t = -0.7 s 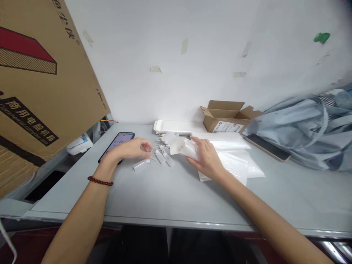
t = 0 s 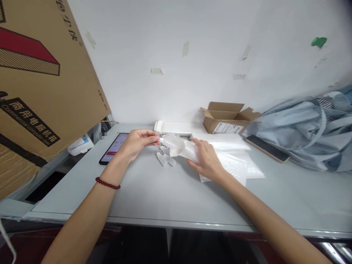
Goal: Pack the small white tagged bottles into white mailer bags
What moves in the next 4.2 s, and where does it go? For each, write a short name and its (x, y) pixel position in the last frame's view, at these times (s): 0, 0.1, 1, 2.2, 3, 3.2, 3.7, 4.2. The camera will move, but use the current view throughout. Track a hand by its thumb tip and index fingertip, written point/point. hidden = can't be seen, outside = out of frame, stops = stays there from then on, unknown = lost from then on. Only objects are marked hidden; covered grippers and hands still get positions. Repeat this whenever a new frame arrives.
white bubble mailer bag: (209, 157) (209, 157) (211, 161) (208, 143) (213, 141) (212, 141) (212, 142) (209, 154)
small white tagged bottle: hidden hidden hidden (163, 138) (167, 132) (168, 133) (174, 140) hidden
left hand: (161, 138)/(160, 137) (164, 139)/(161, 138) (181, 153)/(183, 154) (160, 135)/(159, 140) (157, 135)/(159, 134) (160, 136)/(162, 134) (166, 141)/(169, 141) (176, 151)/(182, 149)
right hand: (188, 159)/(190, 140) (188, 159)/(190, 140) (187, 161)/(186, 143) (200, 152)/(199, 136) (205, 147)/(205, 134) (204, 148)/(203, 135) (204, 149)/(203, 135) (196, 157)/(190, 144)

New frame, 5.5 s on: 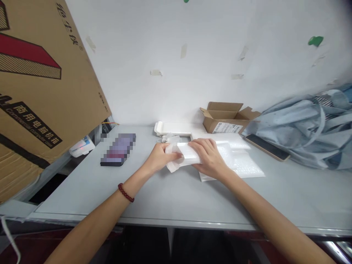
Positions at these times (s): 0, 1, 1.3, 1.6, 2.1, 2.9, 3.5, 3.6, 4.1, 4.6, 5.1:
white bubble mailer bag: (202, 153) (205, 148) (211, 147) (216, 145) (229, 147) (238, 164) (239, 164) (239, 164) (234, 163) (235, 166) (235, 166)
left hand: (182, 155)/(179, 155) (176, 142)/(179, 151) (172, 138)/(173, 153) (180, 152)/(184, 149) (193, 156)/(194, 155) (206, 189)/(205, 165) (205, 186)/(209, 168) (205, 185)/(208, 168) (205, 187)/(208, 169) (157, 134)/(161, 130) (154, 138)/(160, 131)
right hand: (192, 158)/(187, 145) (199, 151)/(188, 144) (199, 151)/(189, 149) (200, 150)/(192, 149) (206, 143)/(202, 143) (203, 152)/(207, 152) (202, 154)/(207, 150) (202, 153)/(206, 149) (196, 151)/(202, 150) (203, 144)/(206, 149) (206, 138)/(209, 144)

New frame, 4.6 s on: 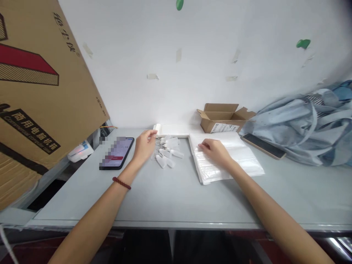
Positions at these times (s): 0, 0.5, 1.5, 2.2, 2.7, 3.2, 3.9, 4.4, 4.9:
white bubble mailer bag: (176, 129) (175, 129) (166, 130) (194, 142) (202, 151) (201, 149) (212, 147) (212, 148) (208, 148)
small white tagged bottle: (169, 163) (169, 163) (169, 163) (169, 163) (169, 163) (169, 163) (169, 162) (167, 153) (173, 145)
left hand: (155, 137)/(159, 133) (152, 141)/(158, 134) (146, 136)/(144, 133) (167, 150)/(169, 151) (176, 152)/(176, 155) (172, 145)/(168, 151) (161, 153)/(163, 151) (163, 145)/(162, 144) (169, 145)/(168, 142)
right hand: (200, 145)/(203, 150) (203, 140)/(206, 146) (202, 142)/(204, 148) (196, 153)/(193, 133) (191, 165)/(188, 141) (193, 155)/(190, 142) (200, 148)/(199, 137) (198, 150)/(198, 138) (195, 153)/(194, 141)

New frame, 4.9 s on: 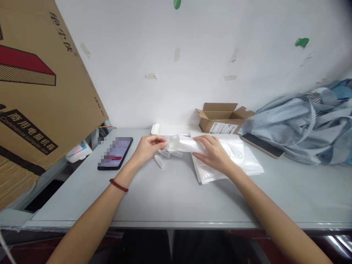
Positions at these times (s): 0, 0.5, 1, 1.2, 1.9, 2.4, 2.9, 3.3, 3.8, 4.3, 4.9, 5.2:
white bubble mailer bag: (207, 147) (208, 147) (208, 148) (209, 149) (205, 152) (204, 151) (214, 145) (213, 147) (213, 148) (205, 149) (198, 147) (196, 145)
small white tagged bottle: (159, 161) (159, 161) (165, 156) (167, 149) hidden hidden hidden hidden hidden hidden hidden hidden
left hand: (168, 145)/(167, 142) (153, 156)/(158, 154) (156, 157)/(156, 157) (158, 151)/(158, 151) (176, 152)/(175, 151) (176, 149)/(176, 148) (166, 148)/(166, 148) (167, 149)/(167, 151) (158, 135)/(157, 136) (172, 144)/(172, 142) (172, 148)/(175, 146) (172, 145)/(171, 138)
right hand: (194, 152)/(193, 141) (195, 151)/(194, 140) (196, 152)/(194, 139) (195, 155)/(194, 139) (196, 158)/(190, 146) (197, 156)/(192, 144) (202, 146)/(201, 136) (201, 148)/(199, 137) (200, 149)/(199, 140) (196, 154)/(194, 143) (195, 154)/(191, 140) (200, 150)/(193, 136)

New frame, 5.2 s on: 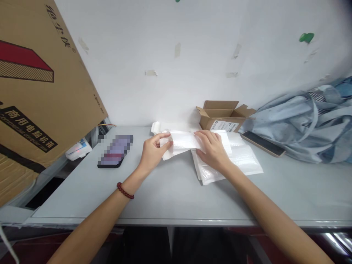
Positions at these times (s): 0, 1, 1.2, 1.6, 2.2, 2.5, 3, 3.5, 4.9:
white bubble mailer bag: (196, 143) (203, 148) (204, 145) (209, 145) (205, 140) (204, 136) (214, 139) (221, 139) (220, 136)
left hand: (172, 143)/(171, 136) (179, 147)/(182, 150) (180, 147)/(183, 147) (179, 150)/(182, 144) (175, 145)/(178, 145) (174, 141)/(174, 143) (182, 146)/(181, 145) (191, 146)/(192, 141) (202, 154)/(194, 159)
right hand: (200, 148)/(193, 134) (189, 155)/(181, 148) (194, 151)/(184, 147) (201, 150)/(189, 149) (204, 141)/(201, 138) (205, 138)/(206, 136) (214, 131)/(218, 135) (221, 129)/(220, 130) (217, 138)/(214, 140)

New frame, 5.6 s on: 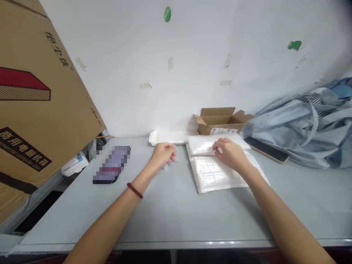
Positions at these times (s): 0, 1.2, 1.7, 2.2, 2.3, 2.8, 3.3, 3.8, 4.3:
white bubble mailer bag: (171, 137) (173, 131) (162, 131) (166, 126) (175, 130) (203, 165) (208, 161) (216, 156) (217, 156)
left hand: (175, 147)/(175, 151) (160, 133)/(158, 131) (146, 137)/(145, 134) (142, 143)/(139, 140) (151, 146)/(148, 142) (179, 173)/(182, 172) (177, 156)/(175, 170) (158, 153)/(158, 156) (161, 152)/(160, 156)
right hand: (220, 150)/(215, 152) (202, 151)/(202, 148) (201, 152)/(203, 148) (203, 148)/(203, 142) (198, 153)/(196, 145) (187, 179)/(180, 151) (193, 168)/(188, 147) (198, 158)/(192, 144) (198, 158)/(193, 145)

